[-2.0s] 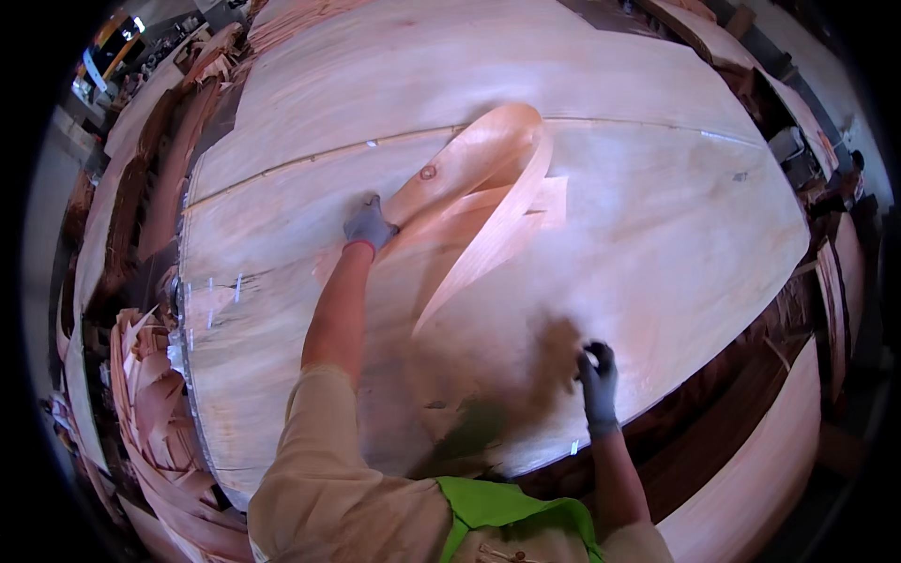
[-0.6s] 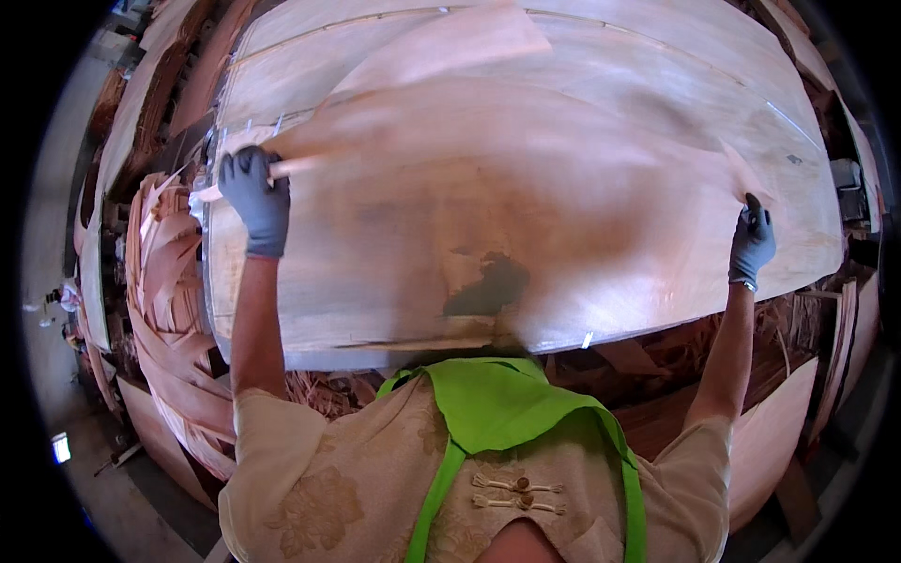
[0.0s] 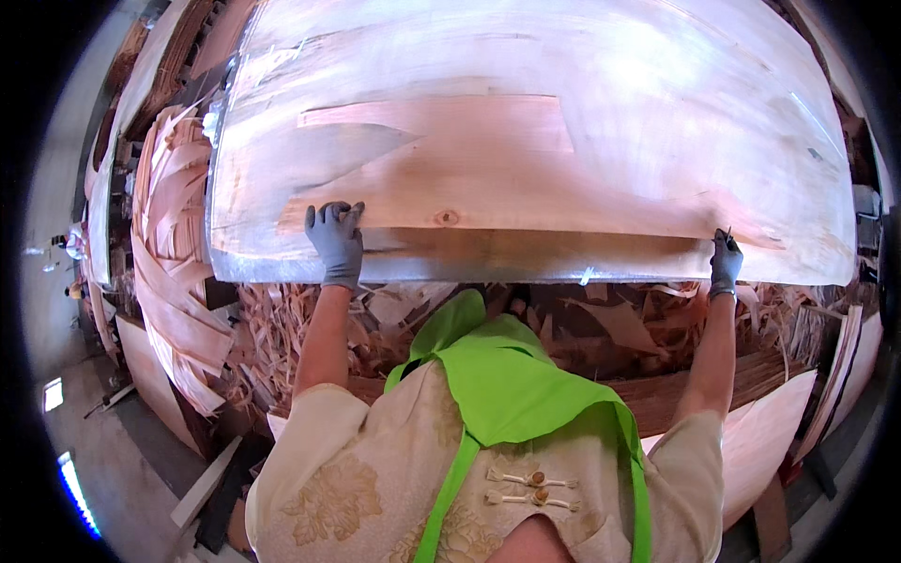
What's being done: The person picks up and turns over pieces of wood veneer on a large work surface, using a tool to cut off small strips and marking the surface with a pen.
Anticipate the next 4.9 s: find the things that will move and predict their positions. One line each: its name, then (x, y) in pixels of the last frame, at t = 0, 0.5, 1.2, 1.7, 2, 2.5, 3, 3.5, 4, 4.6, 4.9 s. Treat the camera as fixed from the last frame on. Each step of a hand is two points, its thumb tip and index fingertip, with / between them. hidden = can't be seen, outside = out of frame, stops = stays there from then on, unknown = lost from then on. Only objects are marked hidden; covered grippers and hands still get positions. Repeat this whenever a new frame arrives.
pink wood veneer sheet: (486, 172) (460, 185) (454, 188) stops
black cutting knife: (728, 239) (712, 256) (692, 290) (606, 286) (604, 292) (600, 298) (542, 237) (537, 219) (553, 290) (561, 279) (551, 295)
short white tape strip: (587, 276) (587, 276) (587, 276) (591, 278) (588, 281) (586, 284) (510, 227) (495, 202) (486, 184) stops
left hand: (350, 226)/(361, 207) (339, 245)/(345, 219) (342, 252)/(342, 224) (329, 252)/(331, 223) (378, 236)/(362, 210) (436, 227)/(437, 206) (463, 207)/(468, 195) (469, 202)/(492, 185) (456, 214)/(473, 187) (373, 224)/(348, 204) (406, 242)/(387, 211)
right hand: (718, 229)/(714, 235) (699, 250)/(699, 246) (691, 276)/(686, 272) (595, 287)/(601, 267) (594, 282)/(598, 275) (585, 286)/(582, 281) (526, 234)/(527, 242) (506, 198)/(511, 208) (534, 281)/(533, 275) (540, 270)/(546, 279) (528, 292)/(525, 295)

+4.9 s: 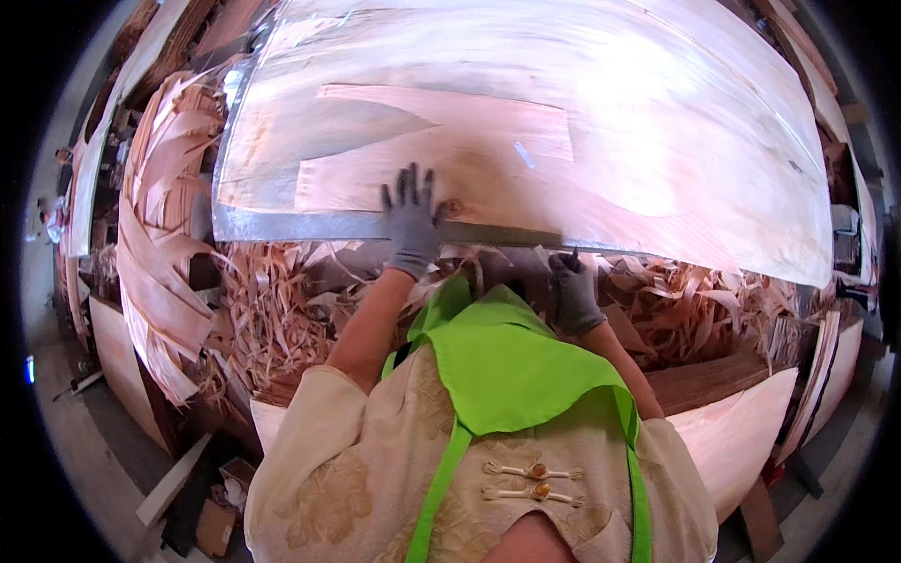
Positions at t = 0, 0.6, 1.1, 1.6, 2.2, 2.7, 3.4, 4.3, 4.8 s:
black cutting knife: (573, 262) (572, 294) (593, 345) (602, 340) (474, 173) (419, 145) (472, 201) (483, 136) (421, 140)
left hand: (438, 203)/(424, 170) (442, 244)/(442, 218) (422, 234)/(423, 212) (389, 216)/(384, 195) (416, 164)/(399, 140) (407, 167)/(395, 144) (446, 190)/(449, 159) (443, 175)/(446, 154) (432, 161)/(424, 146)
right hand: (551, 258)/(548, 262) (549, 298)/(537, 294) (571, 357)/(573, 351) (589, 341)/(591, 330) (474, 188)/(473, 182) (430, 153)/(432, 145) (483, 216)/(487, 207) (495, 141)/(500, 140) (437, 136)/(438, 133)

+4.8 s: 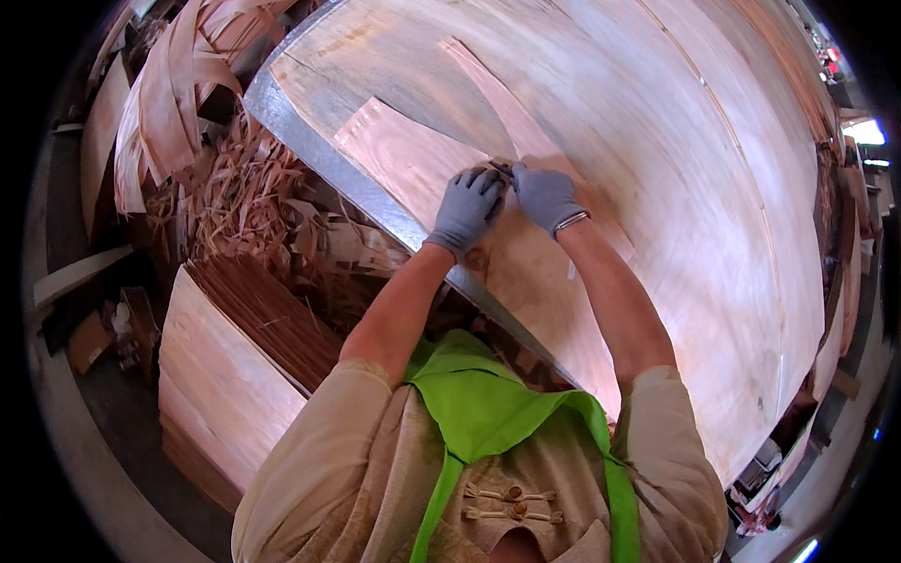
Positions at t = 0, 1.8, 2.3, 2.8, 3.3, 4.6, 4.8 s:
narrow tapered veneer offcut: hidden hidden hidden (618, 393) (605, 382) (736, 366) (736, 366)
forked veneer offcut with knot: hidden (451, 183) (451, 183) (451, 183) (451, 183) (465, 166) (454, 172)
black cutting knife: (504, 170) (597, 280) (584, 313) (564, 372) (605, 407) (575, 321) (578, 321)
left hand: (498, 201)/(503, 182) (585, 252)/(604, 229) (578, 310)/(605, 295) (566, 330)/(593, 324) (564, 328)/(591, 323) (541, 148)/(558, 137) (543, 132)/(546, 131)
right hand: (521, 179)/(523, 177) (597, 301)/(598, 298) (581, 334)/(583, 328) (558, 388)/(564, 383) (617, 408)/(610, 408) (576, 306)/(566, 306) (577, 307)/(566, 310)

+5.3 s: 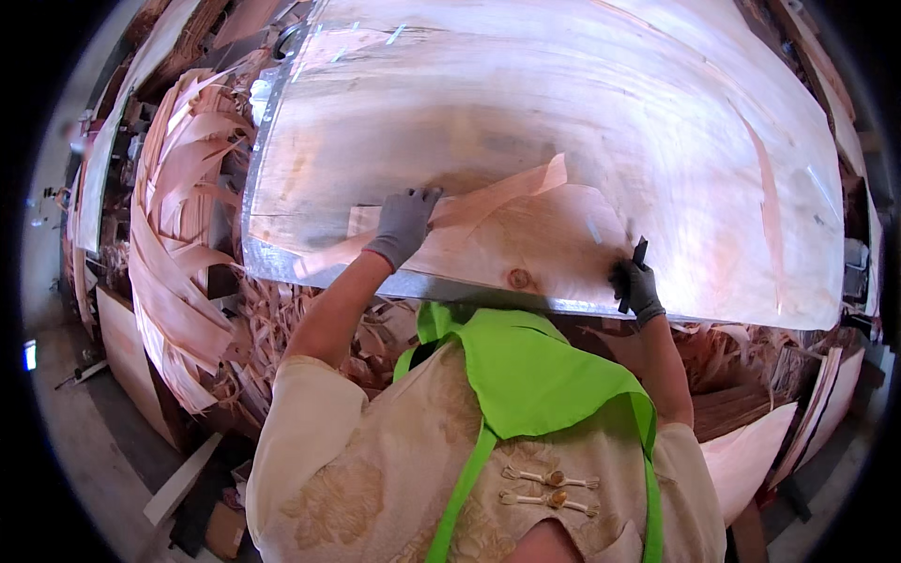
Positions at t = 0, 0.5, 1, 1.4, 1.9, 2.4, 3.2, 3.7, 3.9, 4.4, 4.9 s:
forked veneer offcut with knot: (439, 232) (435, 224) (426, 235) (371, 95) (374, 87) stops
black cutting knife: (633, 269) (633, 269) (633, 271) (636, 272) (631, 268) (627, 356) (625, 369) (666, 337) (651, 327) (656, 305) (637, 317)
white tape strip: hidden hidden hidden hidden hidden (573, 388) (614, 375) (664, 340) (644, 331) (651, 295) (638, 305)
left hand: (429, 226)/(432, 197) (429, 217)/(424, 191) (408, 213)/(405, 208) (446, 118)/(444, 106) (469, 173)/(465, 170) (416, 327)/(426, 303) (498, 332)/(515, 309) (584, 323)/(597, 307) (587, 304)/(598, 294) (617, 285)/(637, 286) (616, 295)/(636, 300)
right hand: (622, 257)/(616, 268) (620, 258)/(615, 265) (624, 256)/(617, 267) (623, 258)/(617, 267) (622, 254)/(623, 244) (612, 359)/(605, 355) (612, 369)/(604, 373) (651, 345)/(650, 333) (636, 330)/(632, 325) (647, 296)/(641, 295) (626, 311)/(619, 311)

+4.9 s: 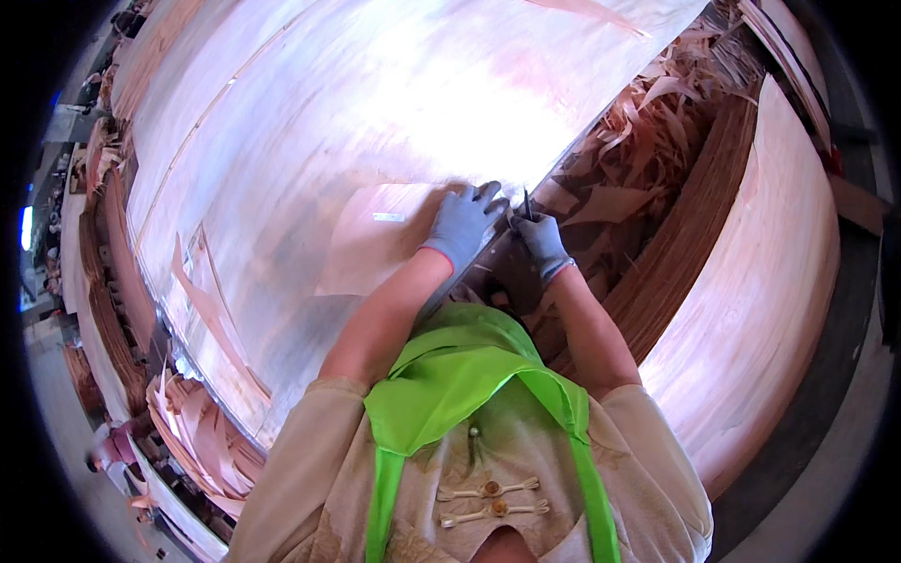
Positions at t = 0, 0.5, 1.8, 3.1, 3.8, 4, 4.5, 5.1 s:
black cutting knife: (527, 207) (479, 217) (567, 344) (576, 319) (597, 327) (606, 314) (657, 272) (487, 278)
short white tape strip: hidden (445, 223) (393, 182) stops
short white tape strip: (542, 349) (542, 349) (542, 349) (570, 349) (579, 346) (597, 332) (647, 280) (471, 310)
left hand: (481, 221)/(504, 201) (399, 216)/(407, 189) (494, 443)/(521, 436) (542, 336)/(543, 331) (550, 307)/(540, 305) (548, 305)/(537, 304) (537, 293)/(528, 292) (401, 350)/(399, 338)
right hand: (511, 216)/(508, 222) (457, 227)/(458, 233) (554, 360)/(548, 352) (576, 348)/(571, 349) (589, 346)/(581, 339) (593, 326)/(584, 325) (640, 278)/(637, 274) (476, 298)/(466, 278)

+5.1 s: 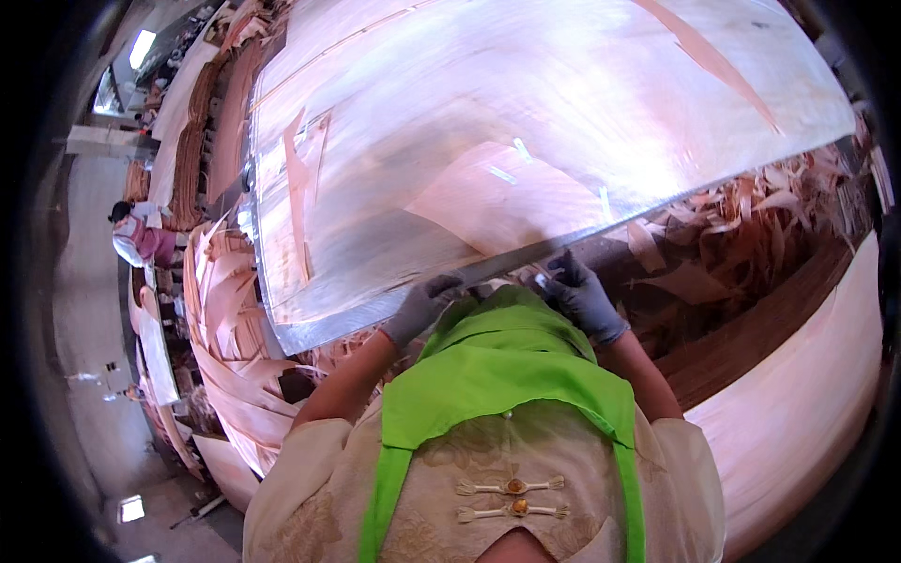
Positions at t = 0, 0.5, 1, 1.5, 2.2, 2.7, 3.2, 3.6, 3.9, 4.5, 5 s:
black cutting knife: (566, 267) (510, 241) (541, 251) (428, 145) outside (241, 23) (209, 4) (279, 141) (367, 147) (477, 259) (477, 345)
short white tape strip: (542, 280) (470, 240) (464, 244) (464, 244) (464, 244) (464, 244) (464, 244) (464, 244) (464, 244) (464, 244) hidden
long perforated white tape strip: hidden hidden hidden outside outside outside outside (215, 101) (276, 134) (467, 249) (459, 329)
left hand: (458, 291)/(460, 283) (426, 256)/(434, 241) (338, 218)/(342, 205) (300, 242)/(299, 231) (277, 270)/(276, 263) (240, 143)/(238, 133) (231, 106)/(230, 93) (139, 73)/(159, 58) (140, 102)/(149, 81) (372, 229)/(374, 224) (422, 286)/(418, 276)
right hand: (548, 279)/(548, 259) (486, 244)/(500, 241) (516, 251)/(530, 254) (409, 139)/(415, 145) outside (220, 10)/(228, 12) outside/(194, 0) (263, 133)/(268, 144) (344, 127)/(342, 126) (467, 259)/(461, 254) (466, 343)/(466, 343)

